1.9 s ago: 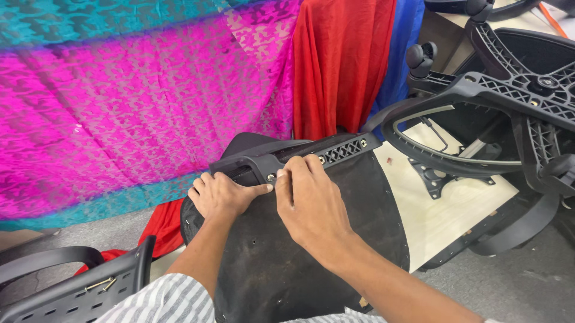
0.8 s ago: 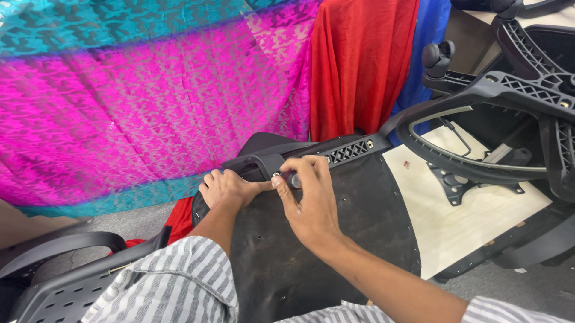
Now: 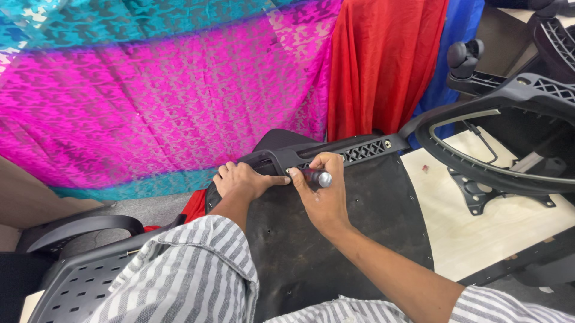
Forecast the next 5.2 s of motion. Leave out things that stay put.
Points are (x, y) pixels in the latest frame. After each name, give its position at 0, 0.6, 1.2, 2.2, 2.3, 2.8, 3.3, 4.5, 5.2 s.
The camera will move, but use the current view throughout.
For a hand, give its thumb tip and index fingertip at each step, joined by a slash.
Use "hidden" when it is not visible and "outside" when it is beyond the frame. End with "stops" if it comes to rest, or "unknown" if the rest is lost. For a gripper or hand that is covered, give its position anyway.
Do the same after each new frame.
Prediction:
screwdriver with dark red and black handle: (314, 178) (304, 167) (316, 159) (306, 160) (306, 159) (305, 150) (295, 139) (309, 151) (311, 170)
right hand: (292, 171)/(313, 164) (292, 173)/(295, 157) (293, 159)/(310, 150) (283, 167)/(306, 147) (284, 167)/(306, 149) (292, 162)/(302, 138) (290, 155)/(292, 143) (297, 166)/(308, 137) (287, 171)/(309, 159)

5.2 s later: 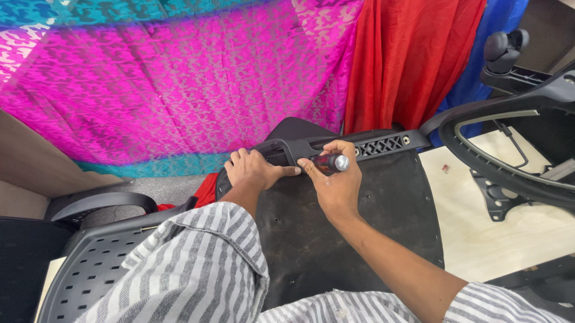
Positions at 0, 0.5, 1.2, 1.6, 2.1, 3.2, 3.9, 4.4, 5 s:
screwdriver with dark red and black handle: (327, 162) (325, 165) (319, 151) (323, 148) (324, 148) (313, 149) (323, 151) (321, 148) (308, 151)
left hand: (300, 174)/(256, 162) (302, 173)/(256, 162) (302, 173)/(258, 160) (303, 171)/(258, 162) (301, 173)/(256, 160) (303, 170)/(257, 159) (303, 170)/(256, 156) (303, 164)/(255, 155) (299, 160)/(257, 156)
right hand: (302, 162)/(325, 151) (304, 161)/(319, 154) (308, 163)/(308, 147) (297, 158)/(314, 143) (307, 158)/(322, 142) (300, 157)/(309, 142) (303, 158)/(321, 138) (303, 143)/(327, 123) (295, 155)/(310, 153)

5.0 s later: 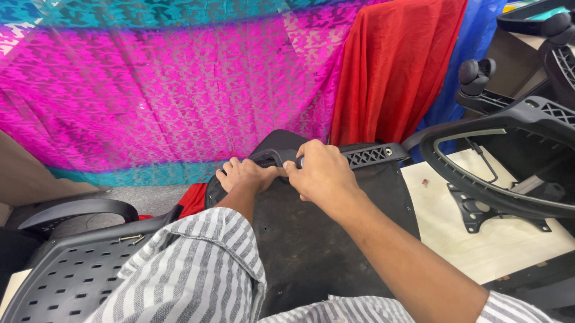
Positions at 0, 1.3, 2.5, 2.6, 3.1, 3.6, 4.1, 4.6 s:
screwdriver with dark red and black handle: (301, 162) hidden hidden hidden hidden hidden (289, 158) hidden
black plastic chair armrest with lattice bracket: (349, 156) (367, 151) (356, 156) (356, 155) (362, 152) (315, 167) (313, 166) (320, 163)
left hand: (289, 172)/(248, 167) (292, 176)/(246, 167) (288, 178)/(249, 169) (289, 178)/(249, 173) (290, 176)/(253, 178) stops
right hand: (288, 166)/(302, 165) (295, 163)/(312, 165) (306, 166)/(303, 159) (305, 165)/(302, 160) (300, 162)/(302, 150) (299, 146)/(312, 152) (295, 151)/(293, 137) (298, 145)/(306, 149)

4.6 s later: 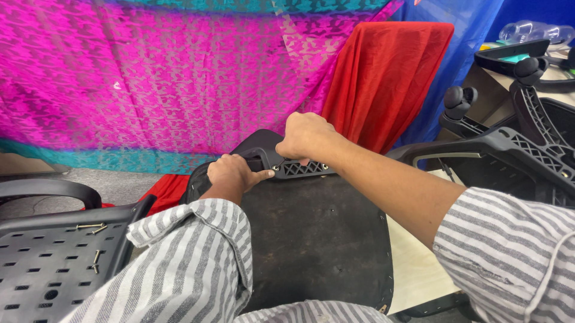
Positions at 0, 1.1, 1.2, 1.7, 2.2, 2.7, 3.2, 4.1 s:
screwdriver with dark red and black handle: hidden (292, 152) (291, 152) (289, 150) (287, 149) (285, 152) (282, 158) hidden
right hand: (291, 147)/(297, 152) (294, 149)/(299, 153) (294, 150)/(298, 155) (286, 158)/(288, 144) (288, 139)/(294, 147) (291, 152)/(290, 146) (284, 152)/(298, 148) (293, 152)/(285, 149)

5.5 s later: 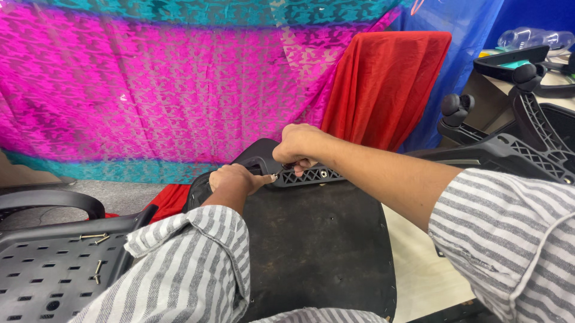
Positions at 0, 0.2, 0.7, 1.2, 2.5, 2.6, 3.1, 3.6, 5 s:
black plastic chair armrest with lattice bracket: (312, 176) (311, 176) (308, 177) (295, 179) (304, 183) (304, 183) (301, 184) (301, 187) (304, 180)
left hand: (278, 182)/(240, 190) (278, 184)/(240, 190) (271, 174)/(234, 176) (274, 178)/(230, 177) (276, 190)/(231, 185) (275, 191)/(231, 186) (272, 204)/(229, 186) (267, 211)/(235, 180) (263, 221)/(237, 190)
right hand: (292, 158)/(294, 164) (291, 166)/(297, 164) (292, 153)/(283, 153) (286, 160)/(287, 152) (278, 160)/(291, 161) (281, 162)/(290, 162) (282, 169)/(284, 160) (289, 168)/(278, 166) (282, 158)/(292, 152)

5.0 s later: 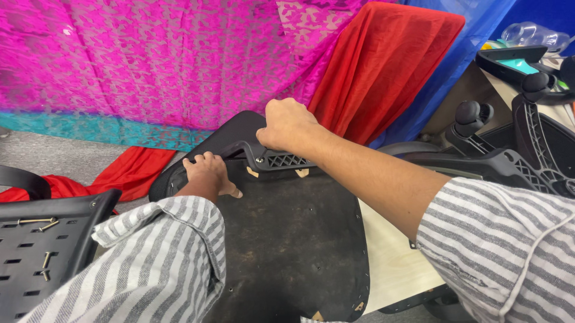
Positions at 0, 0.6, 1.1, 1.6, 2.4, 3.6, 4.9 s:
screwdriver with dark red and black handle: (266, 149) (273, 134) (273, 125) (275, 112) (283, 105) (297, 94) (351, 98)
black plastic chair armrest with lattice bracket: (290, 161) (295, 160) (298, 155) (302, 156) (299, 154) (302, 149) (321, 143)
left hand: (242, 197)/(215, 160) (241, 198)/(215, 161) (244, 193)/(215, 158) (239, 196)/(215, 156) (258, 158)/(264, 162) (265, 147)/(253, 146) (304, 141)/(299, 137)
right hand: (268, 134)/(280, 127) (283, 137)/(274, 125) (272, 127)/(276, 111) (264, 112)/(277, 106) (273, 109)/(288, 94) (289, 80)/(307, 74) (354, 74)/(366, 81)

